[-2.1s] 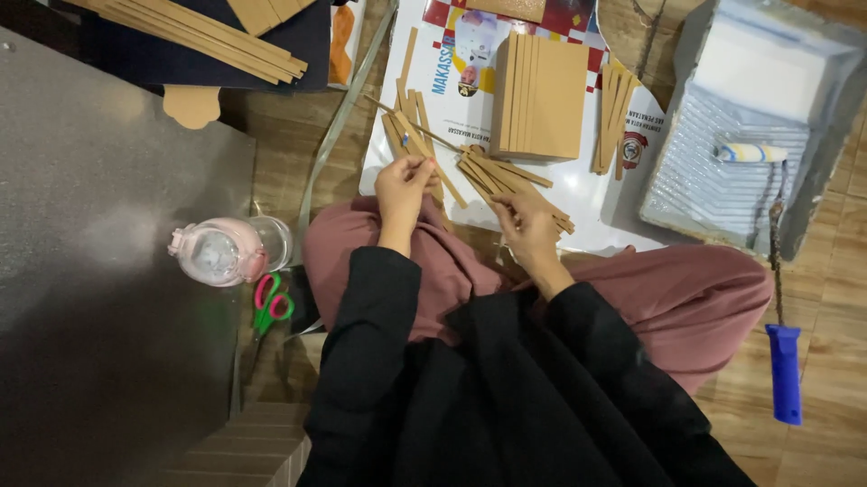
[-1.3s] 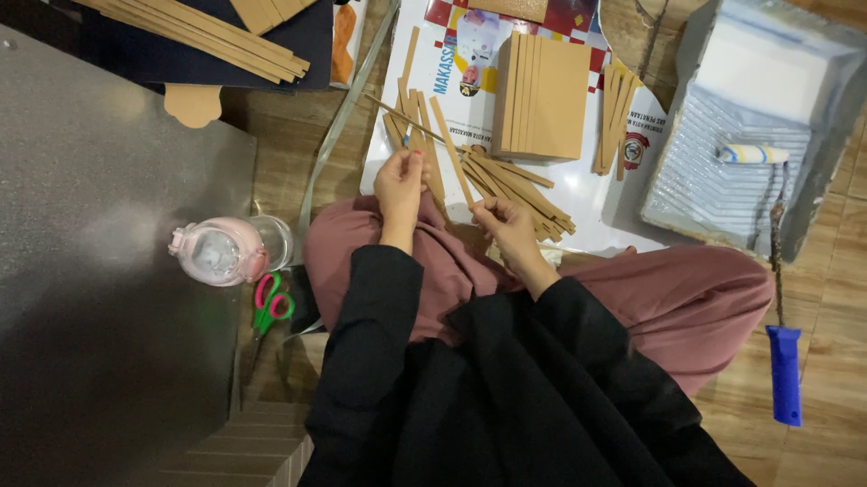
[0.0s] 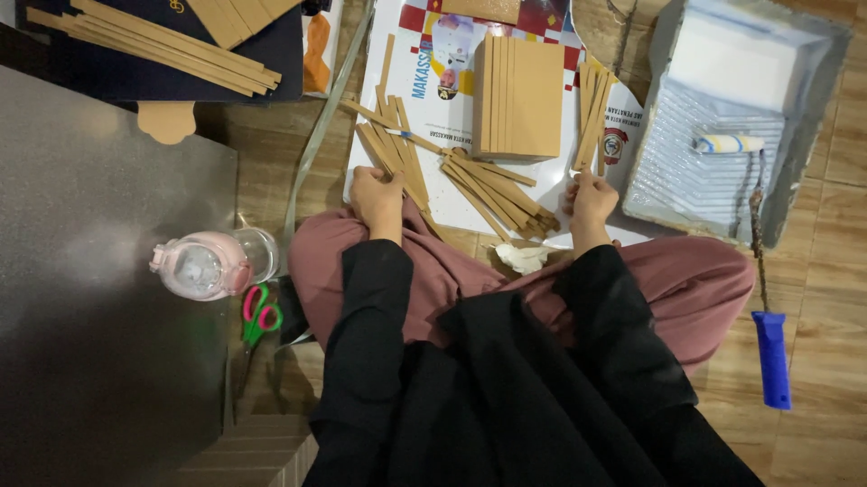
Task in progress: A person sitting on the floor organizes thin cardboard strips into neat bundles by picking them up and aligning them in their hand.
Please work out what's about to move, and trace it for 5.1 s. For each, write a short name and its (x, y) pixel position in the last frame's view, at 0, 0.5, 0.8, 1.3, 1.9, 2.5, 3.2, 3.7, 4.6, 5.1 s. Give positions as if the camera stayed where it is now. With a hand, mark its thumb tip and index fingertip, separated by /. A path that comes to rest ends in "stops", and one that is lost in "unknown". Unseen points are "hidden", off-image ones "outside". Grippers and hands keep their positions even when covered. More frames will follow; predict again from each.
thin cardboard strip: (387, 165) (383, 152) (392, 147) (400, 143) (420, 136) (444, 141) (469, 174) hidden hidden hidden
thin cardboard strip: hidden hidden hidden hidden (404, 161) (399, 157) (414, 155) (430, 147) hidden hidden
long thin cardboard strip: hidden hidden hidden hidden (405, 174) (406, 175) (410, 177) (418, 165) (399, 160) (496, 184)
left hand: (397, 174)/(380, 175) (389, 158)/(378, 158) (406, 155)/(395, 155) (413, 154)/(407, 163) (406, 153)/(398, 170) (399, 152)/(399, 163) (413, 159)/(407, 171) (432, 174)/(426, 173) (401, 153)/(407, 158) (404, 158)/(404, 160)
right hand: (588, 173)/(577, 180) (574, 166)/(556, 176) (430, 207)/(436, 192) (428, 199)/(430, 195) (447, 194)/(440, 194) (461, 196)/(460, 196) (429, 219)/(439, 210) (450, 201)/(452, 198) (462, 235)/(464, 233) (511, 206)/(512, 206)

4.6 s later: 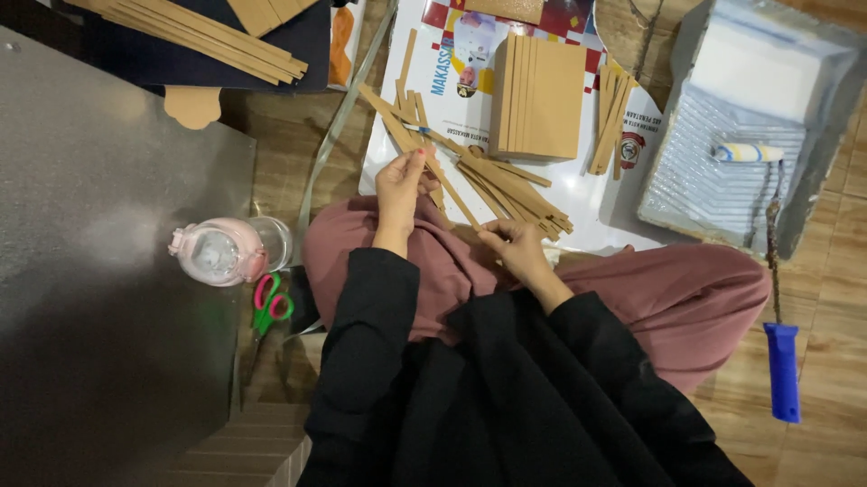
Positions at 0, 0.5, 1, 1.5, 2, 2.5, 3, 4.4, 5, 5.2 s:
long thin cardboard strip: (420, 158) (514, 186) hidden hidden hidden hidden hidden hidden hidden hidden
thin cardboard strip: hidden (410, 134) (456, 154) (484, 149) (515, 151) (505, 165) (505, 165) (505, 165) (505, 165) hidden
thin cardboard strip: hidden hidden hidden hidden (410, 163) (401, 165) (401, 173) (496, 149) (466, 154) (453, 161)
thin cardboard strip: hidden hidden hidden hidden hidden hidden hidden (408, 165) (403, 148) (406, 145)
left hand: (423, 151)/(428, 156) (425, 156)/(425, 158) (460, 177)/(460, 173) (439, 166)/(443, 157) (418, 159)/(405, 165) (387, 139)/(397, 171) (384, 142)/(398, 182) (409, 166)/(402, 170) (408, 157)/(404, 155) (408, 154)/(407, 152)
right hand: (479, 236)/(481, 234) (528, 209)/(530, 208) (481, 200)/(472, 205) (482, 213)/(484, 216) (525, 211)/(531, 200) (485, 209)/(478, 209) (440, 218)/(431, 225) (526, 193)/(524, 188) (494, 183)/(496, 176) (509, 197)/(512, 193)

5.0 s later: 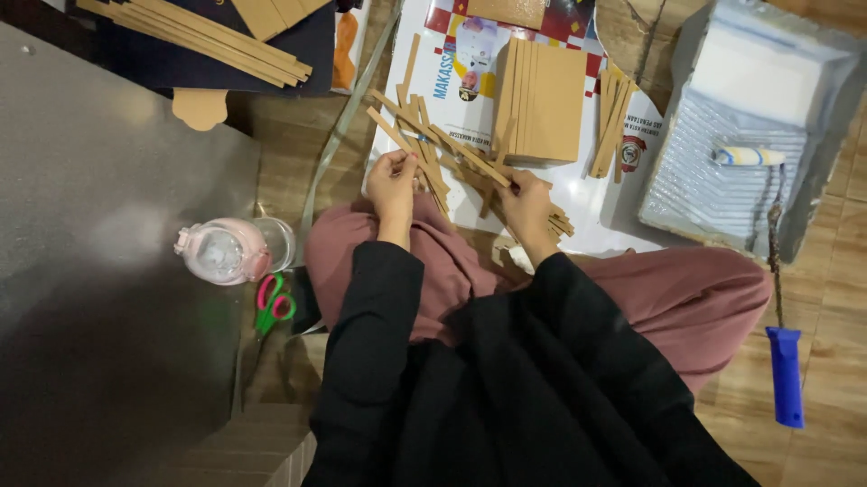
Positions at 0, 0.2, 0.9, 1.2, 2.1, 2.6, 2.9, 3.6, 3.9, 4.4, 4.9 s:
thin cardboard strip: hidden hidden hidden hidden hidden (483, 105) (483, 105) (483, 90) (479, 95) (507, 78) (548, 108)
left hand: (413, 158)/(408, 156) (413, 155)/(411, 153) (404, 152)/(400, 153) (406, 153)/(401, 153) (414, 157)/(410, 156) (413, 157)/(409, 155) (417, 159)/(408, 153) (418, 156)/(401, 143) (421, 156)/(403, 140) (426, 150)/(417, 127) (503, 126)/(507, 100)
right hand: (498, 184)/(500, 177) (513, 199)/(516, 195) (478, 210)/(488, 209) (537, 218)/(545, 216) (513, 199)/(521, 180) (497, 216)/(512, 177) (485, 202)/(500, 192) (472, 121)/(473, 76) (475, 121)/(477, 80) (513, 94)/(514, 72) (557, 118)/(557, 104)

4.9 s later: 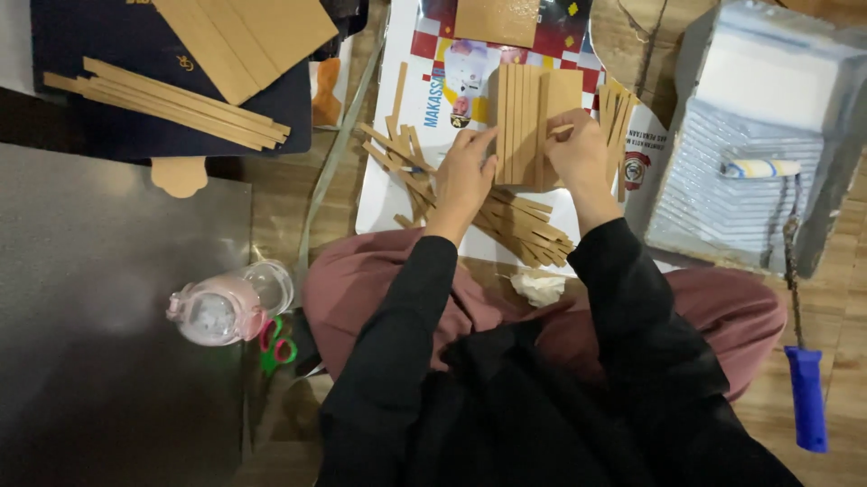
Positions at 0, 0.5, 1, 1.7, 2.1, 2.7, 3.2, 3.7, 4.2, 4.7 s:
thin cardboard strip: (542, 131) (540, 130) (536, 131) (532, 129) (533, 128) (536, 128) (535, 128) (535, 129) (533, 129) (525, 134)
left hand: (495, 158)/(498, 131) (499, 158)/(499, 128) (498, 161)/(501, 131) (496, 163)/(499, 133) (497, 173)/(496, 133) (510, 194)/(498, 135) (510, 194)/(500, 133) (509, 192)/(501, 136) (509, 193)/(498, 132) (408, 179)/(406, 178)
right hand: (552, 140)/(551, 126) (548, 141)/(552, 132) (538, 146)/(543, 132) (539, 147)/(540, 133) (550, 170)/(555, 149) (538, 195)/(548, 153) (532, 189)/(552, 147) (533, 186)/(544, 151) stops

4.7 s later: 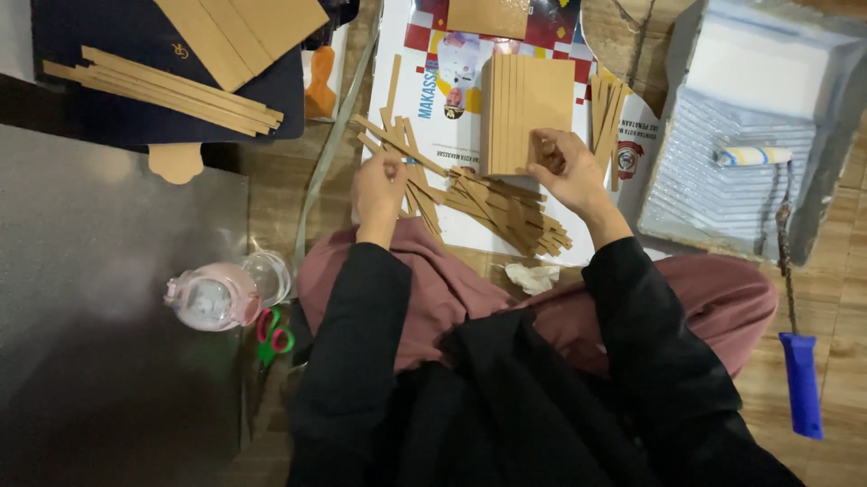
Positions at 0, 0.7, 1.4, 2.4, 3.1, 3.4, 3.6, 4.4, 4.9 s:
thin cardboard strip: (397, 168) (389, 180) (431, 226) (614, 141) (603, 148) stops
thin cardboard strip: hidden hidden hidden hidden hidden hidden (395, 183) (377, 170) (421, 186)
left hand: (402, 169)/(400, 168) (395, 176)/(391, 187) (434, 226)/(444, 229) (409, 197)/(414, 191) (384, 192)/(379, 183) (397, 193)/(380, 188) (407, 196)/(384, 193) (384, 185)/(383, 187) (428, 202)/(427, 202)
right hand: (529, 170)/(540, 136) (521, 223)/(518, 207) (458, 274)/(452, 279) (591, 206)/(589, 203) (547, 234)/(540, 227) (547, 232)/(543, 223) (546, 232)/(542, 223) (544, 235)/(540, 227) (515, 233)/(515, 229)

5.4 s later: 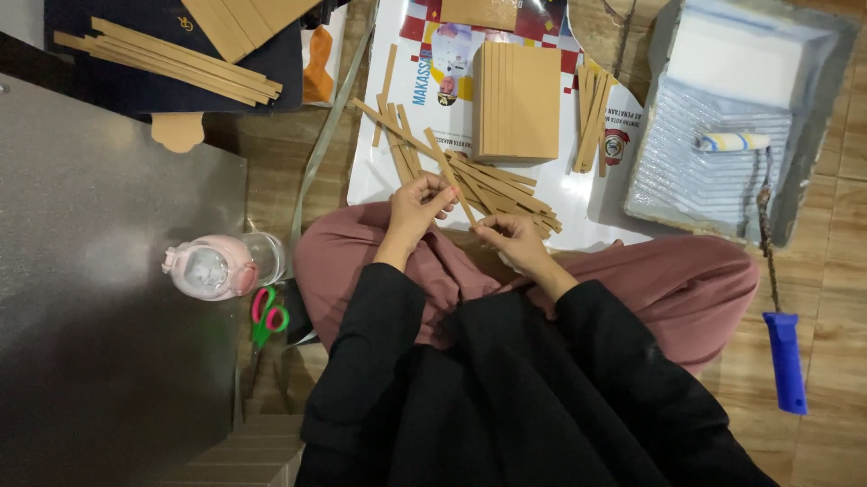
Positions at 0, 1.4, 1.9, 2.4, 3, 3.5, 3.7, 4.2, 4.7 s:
thin cardboard strip: (451, 177) (430, 157) (111, 32) (151, 46) stops
thin cardboard strip: hidden hidden hidden hidden hidden (364, 116) (364, 119) (446, 146) (507, 173)
left hand: (452, 190)/(449, 190) (440, 181)/(437, 178) (169, 58)/(119, 46) (261, 78)/(276, 80) (400, 175)/(394, 178) (366, 166)/(359, 153) (346, 156)/(372, 158) (427, 187)/(430, 180) (485, 208)/(480, 203)
right hand: (477, 230)/(475, 230) (473, 224)/(473, 224) (474, 229)/(471, 225) (471, 230)/(472, 226) (473, 231)/(473, 227) (474, 229)/(475, 226) (475, 230)/(475, 226) (480, 219)/(478, 214) (493, 208)/(491, 209)

